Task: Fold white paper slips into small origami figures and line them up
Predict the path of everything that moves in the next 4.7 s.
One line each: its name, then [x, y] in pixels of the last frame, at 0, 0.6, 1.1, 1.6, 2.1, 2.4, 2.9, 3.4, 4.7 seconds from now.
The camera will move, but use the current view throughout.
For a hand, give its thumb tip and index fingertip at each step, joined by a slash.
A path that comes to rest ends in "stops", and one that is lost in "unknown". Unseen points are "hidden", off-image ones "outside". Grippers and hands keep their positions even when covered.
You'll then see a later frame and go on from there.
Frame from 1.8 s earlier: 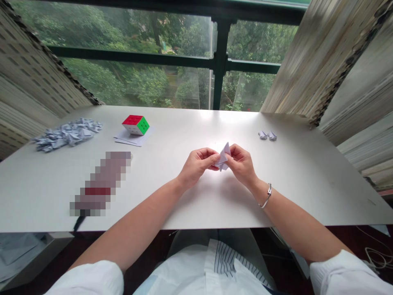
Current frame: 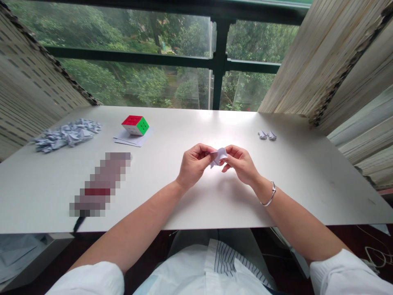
left hand: [219, 155]/[213, 154] [215, 154]/[217, 155] [225, 168]/[219, 160] [220, 161]/[216, 157] [212, 161]/[217, 158] [213, 161]/[218, 158] [217, 163]/[218, 152] [215, 155]/[218, 155] [218, 157]/[216, 151]

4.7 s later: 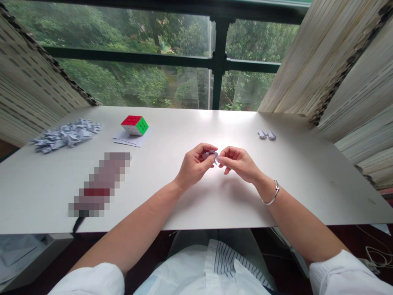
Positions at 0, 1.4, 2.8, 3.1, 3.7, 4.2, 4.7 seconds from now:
small folded white paper figure: [216, 157] [215, 159] [216, 150] [217, 145] [216, 147] stops
left hand: [217, 157]/[216, 151] [217, 157]/[215, 151] [215, 155]/[212, 151] [211, 152]/[209, 149] [217, 154]/[216, 150] [220, 158]/[216, 152] [220, 158]/[217, 154]
right hand: [218, 160]/[220, 161] [219, 156]/[222, 159] [220, 156]/[223, 157] [223, 152]/[225, 154] [220, 155]/[224, 159] [219, 156]/[218, 152] [220, 157]/[217, 151]

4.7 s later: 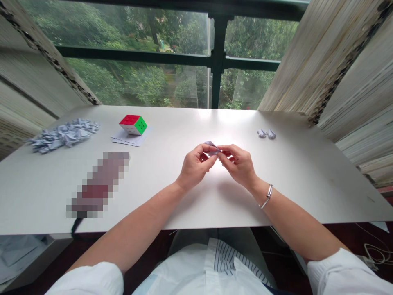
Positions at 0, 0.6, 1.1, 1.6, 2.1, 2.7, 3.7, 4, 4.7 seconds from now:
small folded white paper figure: [212, 148] [211, 148] [211, 148] [215, 154] [216, 158] [216, 156] [218, 161] stops

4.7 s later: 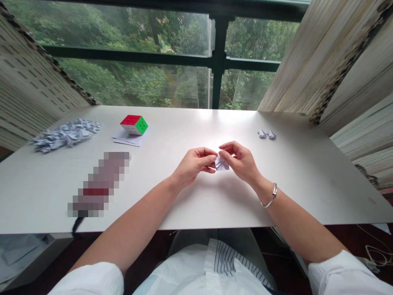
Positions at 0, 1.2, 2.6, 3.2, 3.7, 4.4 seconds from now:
small folded white paper figure: [221, 162] [216, 146] stops
left hand: [219, 157]/[217, 156] [217, 152]/[214, 150] [219, 156]/[216, 153] [219, 158]/[213, 154] [217, 158]/[214, 153] [211, 160]/[215, 156]

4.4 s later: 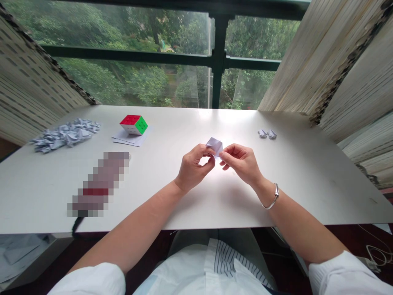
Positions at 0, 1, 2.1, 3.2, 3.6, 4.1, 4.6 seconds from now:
left hand: [210, 160]/[215, 156] [220, 158]/[215, 151] [220, 157]/[215, 151] [216, 153]/[211, 152] [217, 153]/[211, 153] [216, 153]/[213, 153] [215, 151]/[210, 148]
right hand: [220, 154]/[223, 157] [219, 155]/[222, 159] [219, 153]/[222, 159] [216, 159]/[215, 153] [216, 160]/[218, 156] [215, 156]/[219, 154] [218, 152]/[222, 154]

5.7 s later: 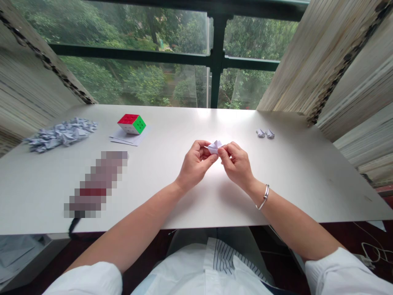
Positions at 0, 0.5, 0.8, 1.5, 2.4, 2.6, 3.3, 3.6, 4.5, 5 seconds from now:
small folded white paper figure: [214, 147] [215, 146] [219, 152] [219, 150] [214, 153] [215, 152] [217, 154] [218, 152] [211, 155] [209, 157]
left hand: [220, 156]/[211, 147] [217, 153]/[213, 147] [217, 156]/[215, 151] [214, 153]/[210, 153] [210, 150]/[207, 153] [212, 150]/[209, 153] [216, 153]/[214, 153] [219, 157]/[215, 151] [212, 150]/[211, 148] [213, 150]/[212, 150]
right hand: [220, 150]/[221, 158] [216, 152]/[224, 156] [215, 156]/[217, 154] [218, 151]/[218, 152] [217, 152]/[215, 155] [217, 150]/[216, 154] [217, 151]/[218, 155] [218, 150]/[221, 155] [222, 156]/[213, 151] [220, 159]/[213, 156]

